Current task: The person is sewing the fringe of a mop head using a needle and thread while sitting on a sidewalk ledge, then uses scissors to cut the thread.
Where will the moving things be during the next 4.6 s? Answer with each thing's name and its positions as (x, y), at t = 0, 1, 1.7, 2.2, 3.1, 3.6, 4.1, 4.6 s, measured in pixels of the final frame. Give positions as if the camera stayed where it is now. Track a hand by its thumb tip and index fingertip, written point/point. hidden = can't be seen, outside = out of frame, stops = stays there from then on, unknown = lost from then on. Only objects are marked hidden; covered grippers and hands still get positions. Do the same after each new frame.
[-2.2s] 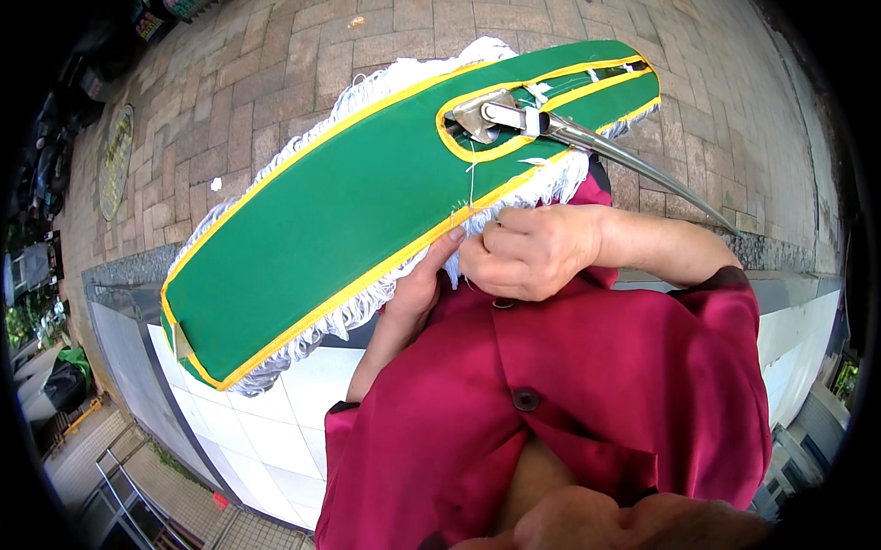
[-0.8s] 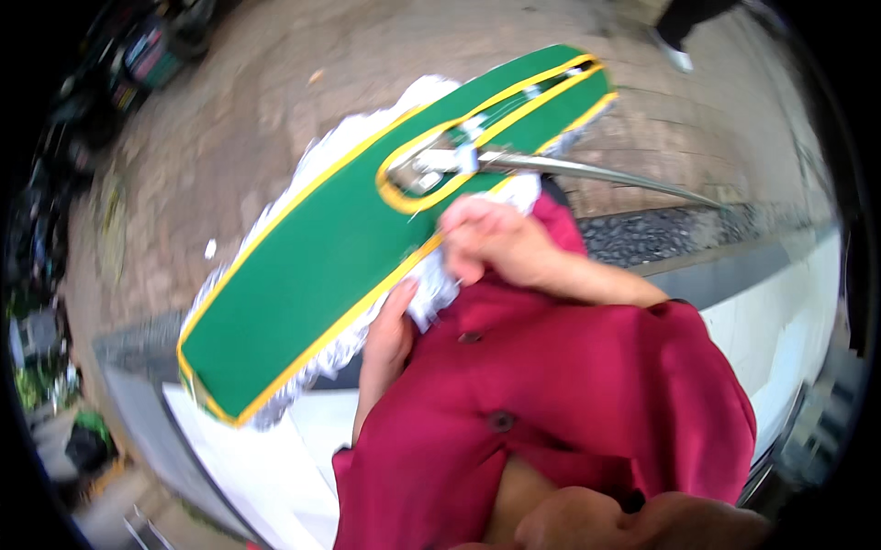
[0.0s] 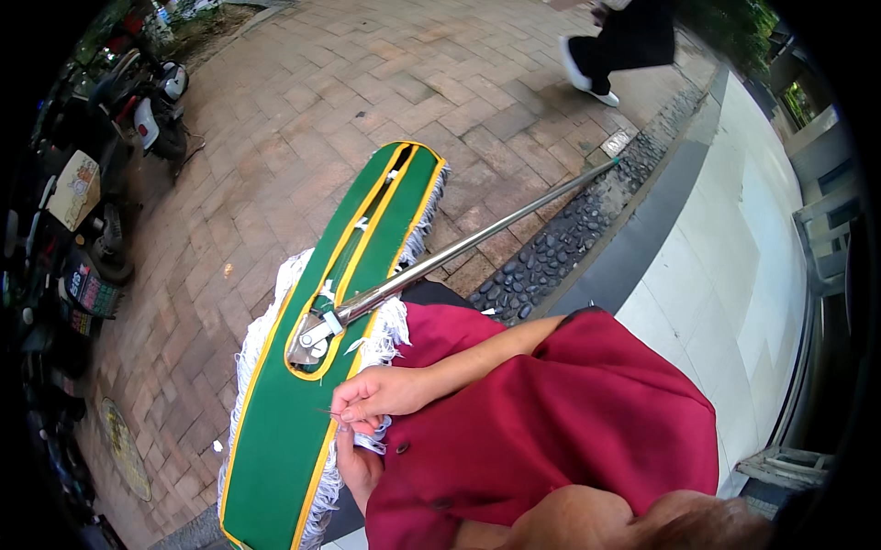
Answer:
sewing needle with white thread: (330, 412) (372, 402) (374, 407) (388, 398) (378, 407) (363, 408) (343, 413) (358, 409)
left hand: (341, 425)/(349, 410) (346, 450)/(332, 433) (335, 406)/(331, 405) (336, 413)/(326, 412) (340, 424)/(331, 422) (348, 427)/(339, 427) (360, 426)/(355, 427) (346, 422)/(339, 422)
right hand: (345, 418)/(347, 427) (387, 403)/(386, 415) (388, 409)/(388, 419) (402, 398)/(400, 408) (390, 402)/(390, 405) (380, 406)/(379, 405) (359, 411)/(340, 413) (381, 403)/(368, 405)

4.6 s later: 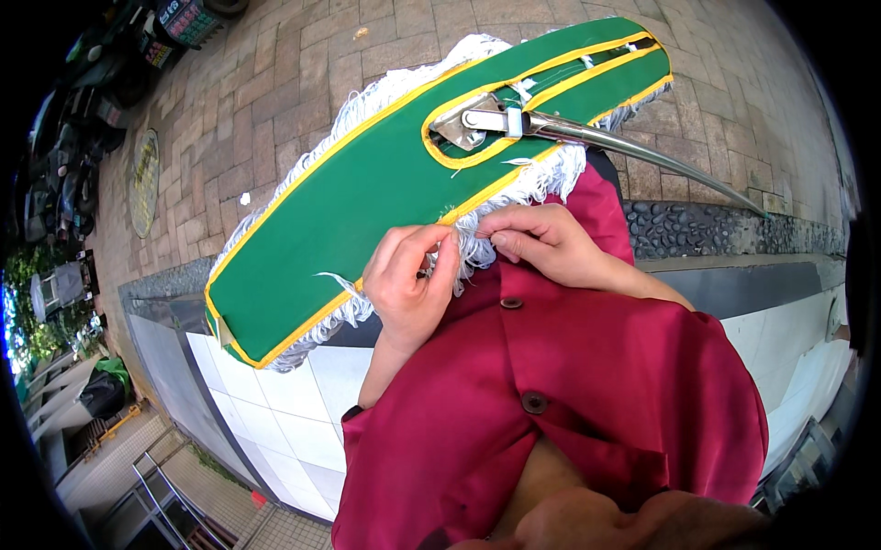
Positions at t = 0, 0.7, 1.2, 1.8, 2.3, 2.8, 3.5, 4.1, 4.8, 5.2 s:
sewing needle with white thread: (468, 231) (456, 222) (467, 229) (469, 229) (451, 226) (435, 230) hidden hidden (501, 174) (553, 199)
right hand: (499, 240)/(482, 234) (481, 233)/(464, 224) (497, 237)/(481, 231) (496, 235)/(480, 228) (475, 233)/(461, 232) (464, 232)/(446, 233) (468, 225)/(462, 215) (480, 166)/(474, 180) (529, 186)/(523, 196) (580, 185)/(570, 192)

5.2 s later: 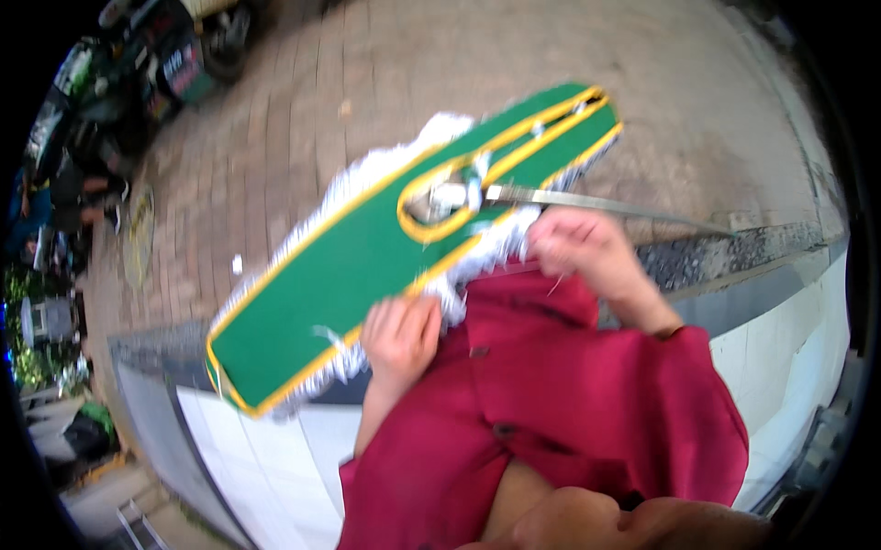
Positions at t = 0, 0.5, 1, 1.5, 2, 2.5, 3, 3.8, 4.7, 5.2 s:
green flat mop with white fringe and metal handle: (392, 247) (400, 240) (401, 238) (402, 239) (401, 238) (401, 236) (401, 235) (401, 236) (397, 231) (395, 227)
sewing needle with white thread: (519, 255) (569, 277) (615, 258) (627, 266) (601, 251) (556, 252) (513, 254) (518, 258) (517, 304) (516, 301)
left hand: (430, 304)/(431, 302) (438, 289)/(438, 287) (434, 287)/(434, 285) (443, 280)/(443, 278) (431, 288)/(431, 282) (435, 288)/(434, 280) (439, 285)/(439, 279) (445, 282)/(442, 275) (441, 287)/(439, 280) (443, 279)/(439, 275)
right hand: (542, 241)/(534, 247) (587, 286)/(583, 286) (632, 268)/(627, 269) (640, 262)/(632, 261) (608, 234)/(599, 235) (472, 289)/(460, 290) (480, 281)/(503, 293) (485, 279)/(501, 293) (483, 285)/(502, 298) (486, 278)/(505, 291)

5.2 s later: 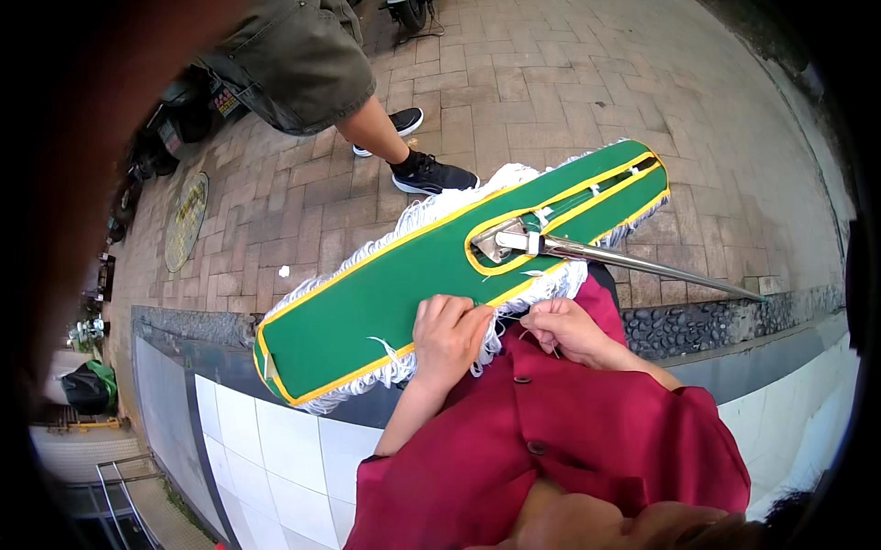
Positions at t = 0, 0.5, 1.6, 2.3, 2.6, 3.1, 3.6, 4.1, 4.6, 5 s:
sewing needle with white thread: (551, 344) (555, 349) (567, 312) (529, 351) (516, 352) (498, 354) (448, 357) (463, 357) (465, 358) (465, 348)
red-handled scissors: (675, 404) (675, 404) (675, 404) (675, 404) (675, 404) (675, 404) (674, 407) (658, 411) (649, 411) (646, 343)
left hand: (488, 318)/(486, 314) (489, 319)/(489, 305) (490, 331)/(490, 327) (498, 331)/(516, 322) (488, 323)/(490, 333) (479, 342)/(481, 347) (451, 361)/(454, 364) (470, 354)/(469, 357) (470, 358)/(471, 359) (472, 347)/(469, 352)
right hand: (525, 321)/(541, 334) (522, 331)/(539, 346) (533, 325)/(548, 338) (546, 349)/(529, 312) (501, 343)/(492, 287) (643, 339)/(656, 321) (650, 418)/(666, 410) (647, 431)/(659, 423) (647, 427)/(655, 414) (646, 380)/(651, 336)

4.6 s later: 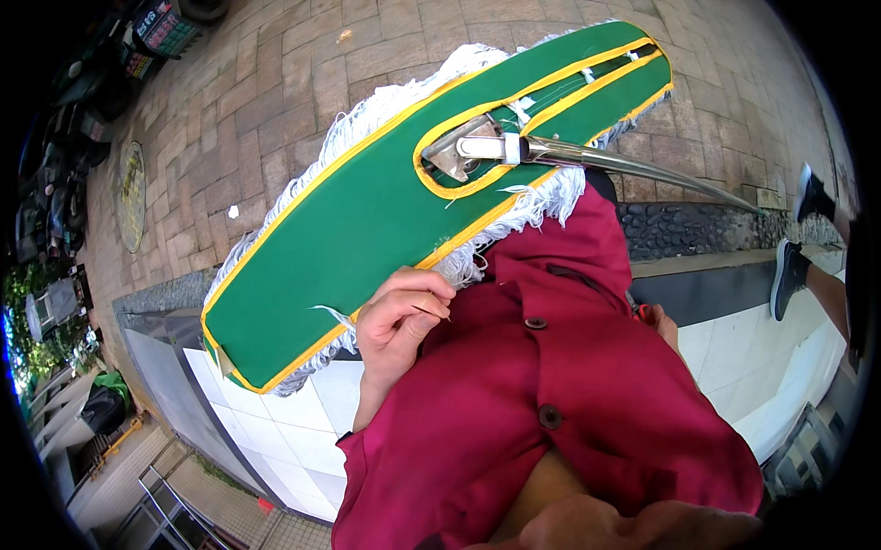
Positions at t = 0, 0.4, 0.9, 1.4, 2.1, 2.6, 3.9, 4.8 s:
sewing needle with white thread: (431, 312) (428, 303) (408, 289) (419, 299) (432, 315) (433, 318) hidden hidden
red-handled scissors: (643, 315) (650, 265) (558, 283) (536, 274) (500, 278) (505, 280) (451, 314) (317, 348)
left hand: (437, 314)/(440, 311) (436, 304)/(435, 304) (411, 297)/(418, 295) (422, 305)/(426, 304) (440, 320)/(442, 318) (440, 325)/(442, 322) (425, 322)/(436, 251) (266, 318)/(283, 322)
right hand: (641, 330)/(649, 316) (648, 304)/(654, 252) (593, 315)/(539, 277) (562, 300)/(520, 283) (514, 293)/(479, 272) (517, 295)/(488, 287) (462, 304)/(424, 253) (638, 89)/(644, 80)

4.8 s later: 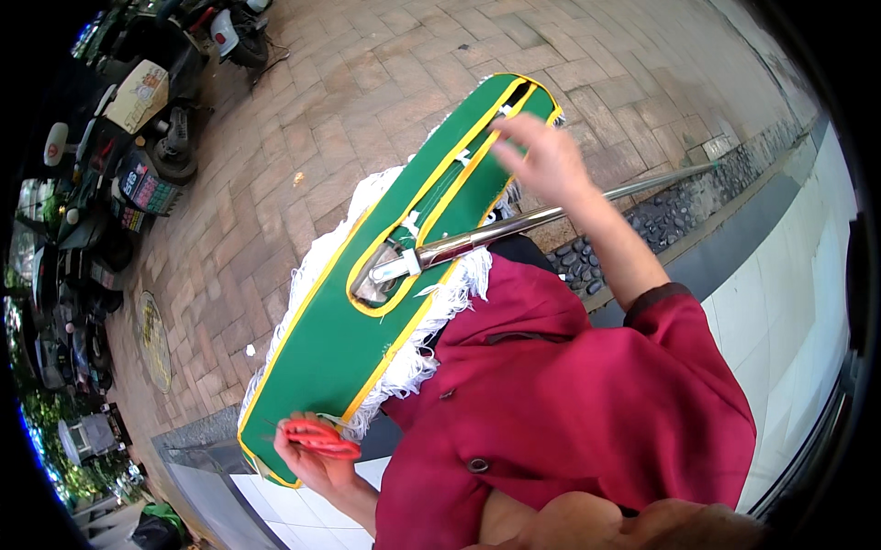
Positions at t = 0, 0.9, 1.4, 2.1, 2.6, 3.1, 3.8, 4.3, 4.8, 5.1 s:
green flat mop with white fringe and metal handle: (358, 316) (361, 318) (361, 321) (366, 301) (373, 315) (384, 310) (407, 276) (359, 313) (336, 306) (338, 280)
red-handled scissors: (314, 439) (343, 443) (357, 436) (359, 424) (365, 440) (376, 449) (350, 484) (296, 467) (241, 457) (287, 392)
left hand: (280, 426)/(293, 428) (320, 421)/(337, 437) (338, 417)/(356, 432) (347, 391)/(363, 404) (353, 424)/(365, 430) (364, 433)/(377, 440) (339, 467)/(350, 476) (272, 457)/(283, 447) (213, 460)/(211, 444) (253, 400)/(254, 379)
right hand: (495, 152)/(500, 139) (558, 72)/(561, 83) (545, 55)/(535, 58) (627, 50)/(602, 48) (582, 87)/(586, 77) (508, 268)/(474, 189) (512, 239)/(482, 192) (505, 221)/(489, 201) (504, 195)/(497, 186) (487, 227)/(482, 212)

